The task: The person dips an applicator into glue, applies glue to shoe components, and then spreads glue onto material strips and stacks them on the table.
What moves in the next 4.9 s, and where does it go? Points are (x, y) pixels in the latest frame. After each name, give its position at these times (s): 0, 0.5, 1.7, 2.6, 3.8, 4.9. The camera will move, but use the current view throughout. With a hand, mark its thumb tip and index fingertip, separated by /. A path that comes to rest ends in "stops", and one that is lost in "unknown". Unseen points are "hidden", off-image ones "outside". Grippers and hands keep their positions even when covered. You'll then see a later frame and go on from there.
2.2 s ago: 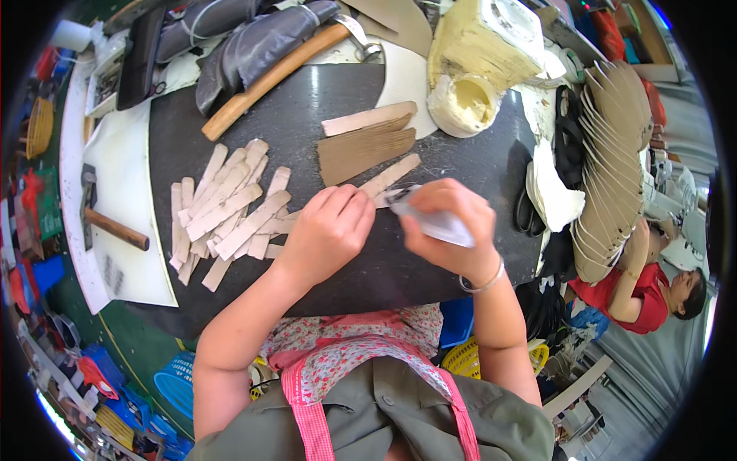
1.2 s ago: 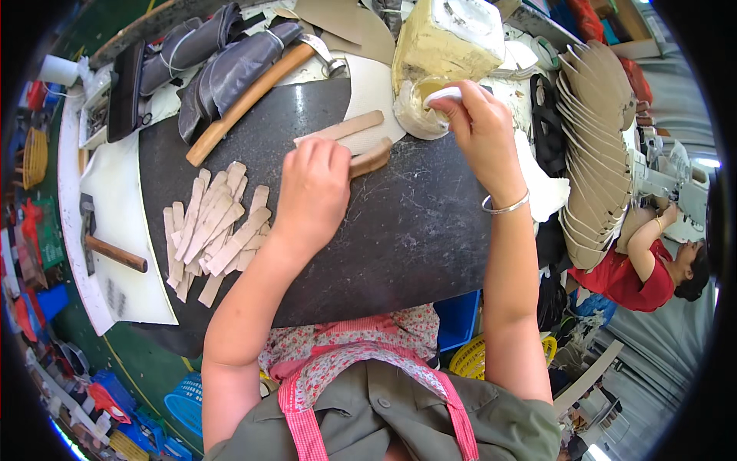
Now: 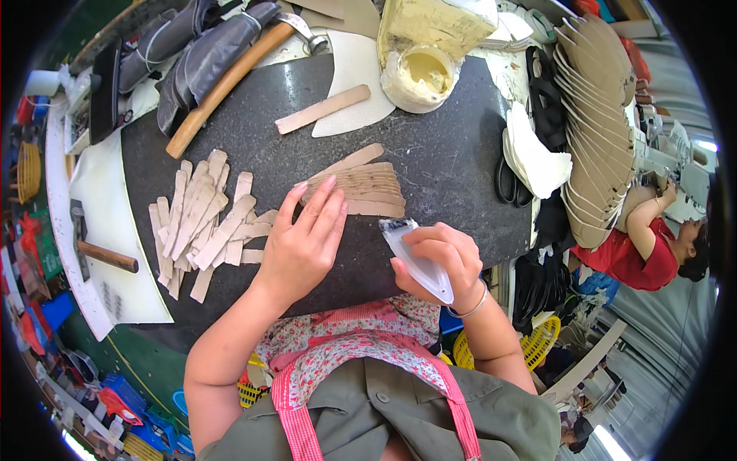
white plastic glue applicator: (417, 260) (428, 248) (459, 63) (480, 153) (362, 251) (432, 230)
pair of beige strips: hidden (361, 216) (360, 220) (208, 232) (208, 232) hidden
left hand: (332, 229)/(339, 206) (324, 236)/(334, 209) (328, 222)/(337, 205) (287, 238)/(273, 214) (318, 232)/(327, 209) (309, 245)/(323, 226)
right hand: (388, 258)/(413, 246) (403, 244)/(426, 236) (453, 69)/(456, 65) (468, 148)/(471, 156) (347, 256)/(364, 239) (406, 230)/(429, 214)

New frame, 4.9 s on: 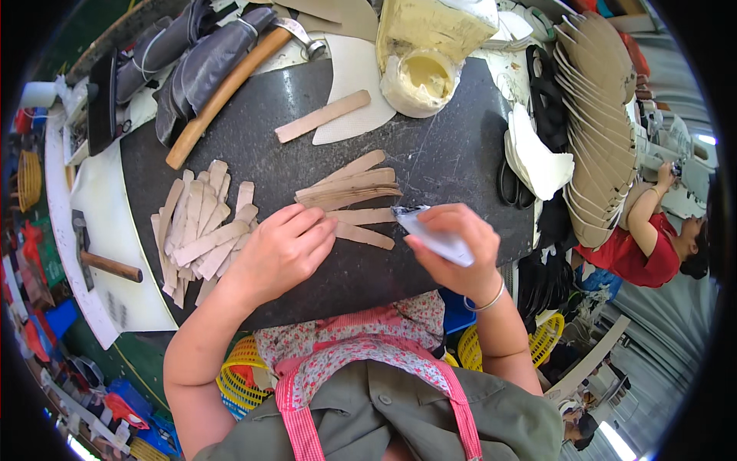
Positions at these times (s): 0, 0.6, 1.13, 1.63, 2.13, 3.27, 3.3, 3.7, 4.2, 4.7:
white plastic glue applicator: (434, 236) (385, 264) (500, 173) (490, 70) (423, 236) (436, 160) (436, 160) (467, 194) (450, 232) (386, 238)
pair of beige strips: (357, 225) (350, 226) (175, 218) hidden hidden hidden hidden hidden hidden hidden
pair of beige strips: hidden hidden hidden hidden hidden hidden hidden (363, 207) (360, 217) (350, 217)
left hand: (312, 252)/(325, 233) (314, 253)/(324, 233) (168, 263)/(166, 245) (327, 235)/(337, 208) (325, 244)/(338, 217) (326, 243)/(339, 217) (326, 243)/(339, 217) (324, 242)/(336, 219) (320, 250)/(332, 231) (325, 250)/(335, 228)
right hand: (408, 236)/(430, 220) (366, 269)/(386, 250) (474, 159)/(489, 158) (481, 65)/(486, 76) (401, 237)/(424, 223) (394, 215)/(393, 205) (394, 215)/(393, 205) (441, 238)/(435, 218) (425, 237)/(449, 221) (367, 248)/(385, 229)

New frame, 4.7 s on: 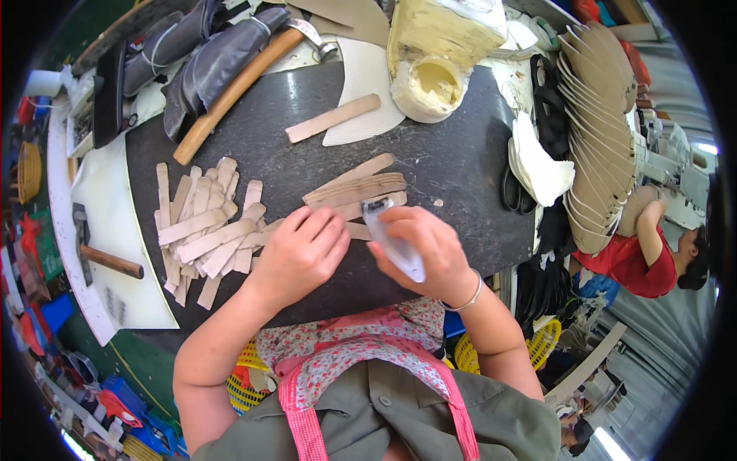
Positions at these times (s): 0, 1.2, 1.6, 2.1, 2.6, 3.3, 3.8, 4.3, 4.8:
white plastic glue applicator: (393, 240) (459, 205) (423, 233) (410, 248) (435, 236) (459, 195) (388, 236) (460, 69) (457, 186)
pair of beige strips: hidden hidden (363, 201) (366, 203) (364, 208) (362, 216) (355, 218) (225, 181) hidden
left hand: (331, 251)/(341, 230) (333, 228)/(342, 201) (332, 229)/(344, 198) (329, 229)/(341, 202) (325, 228)/(338, 207) (323, 249)/(338, 228) (322, 249)/(337, 228) (206, 236)/(207, 221) (327, 228)/(336, 204)
right hand: (373, 250)/(392, 231) (428, 203)/(453, 190) (396, 233)/(422, 222) (393, 245)/(413, 238) (400, 224)/(428, 209) (439, 189)/(454, 182) (369, 243)/(387, 228) (452, 72)/(465, 73) (430, 182)/(452, 171)

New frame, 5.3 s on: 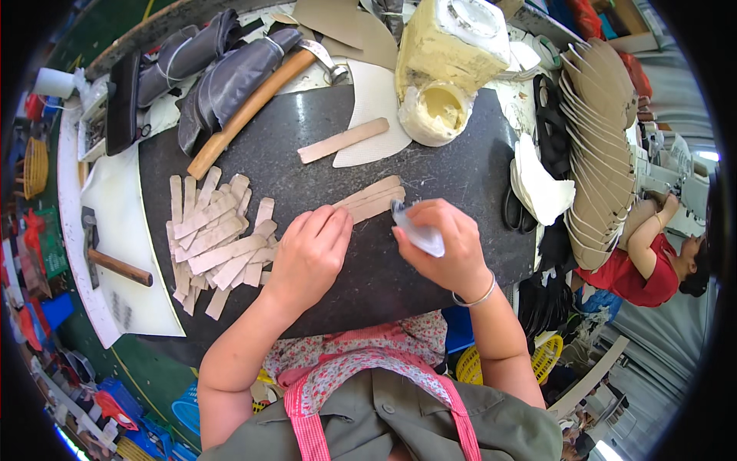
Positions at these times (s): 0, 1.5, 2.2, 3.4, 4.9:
white plastic glue applicator: (418, 230) (423, 232) (492, 120) (446, 234) (414, 273)
stack of tan strips: (364, 202) (363, 195) (360, 200) (339, 201) hidden
single beige strip: (343, 139) (343, 139) (343, 139) (343, 139) (361, 240)
pair of beige strips: hidden (367, 216) (364, 228) (213, 213) hidden
left hand: (338, 246)/(347, 217) (337, 227)/(341, 215) (326, 236)/(320, 227) (298, 232)/(298, 209) (335, 271)/(349, 240)
right hand: (398, 233)/(420, 221) (394, 234)/(417, 219) (474, 122)/(482, 120) (407, 234)/(432, 224) (395, 275)/(414, 267)

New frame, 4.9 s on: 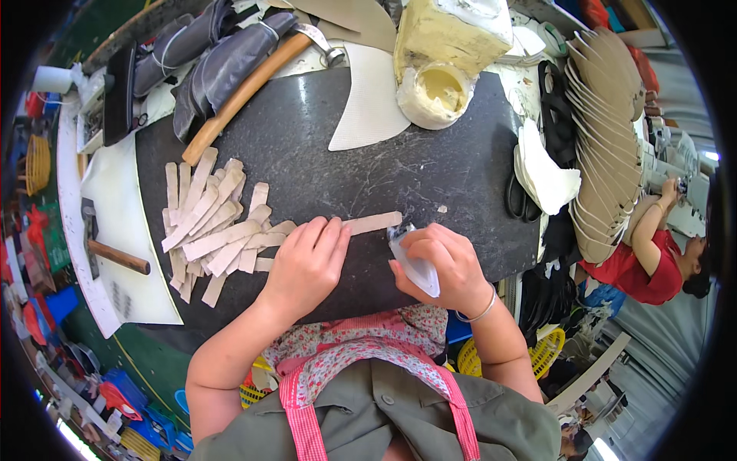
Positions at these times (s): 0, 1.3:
white plastic glue applicator: (413, 259) (489, 72)
single beige strip: (359, 225) (224, 237)
left hand: (333, 257)/(347, 224) (194, 250)/(183, 236)
right hand: (394, 261)/(413, 253) (515, 105)/(521, 105)

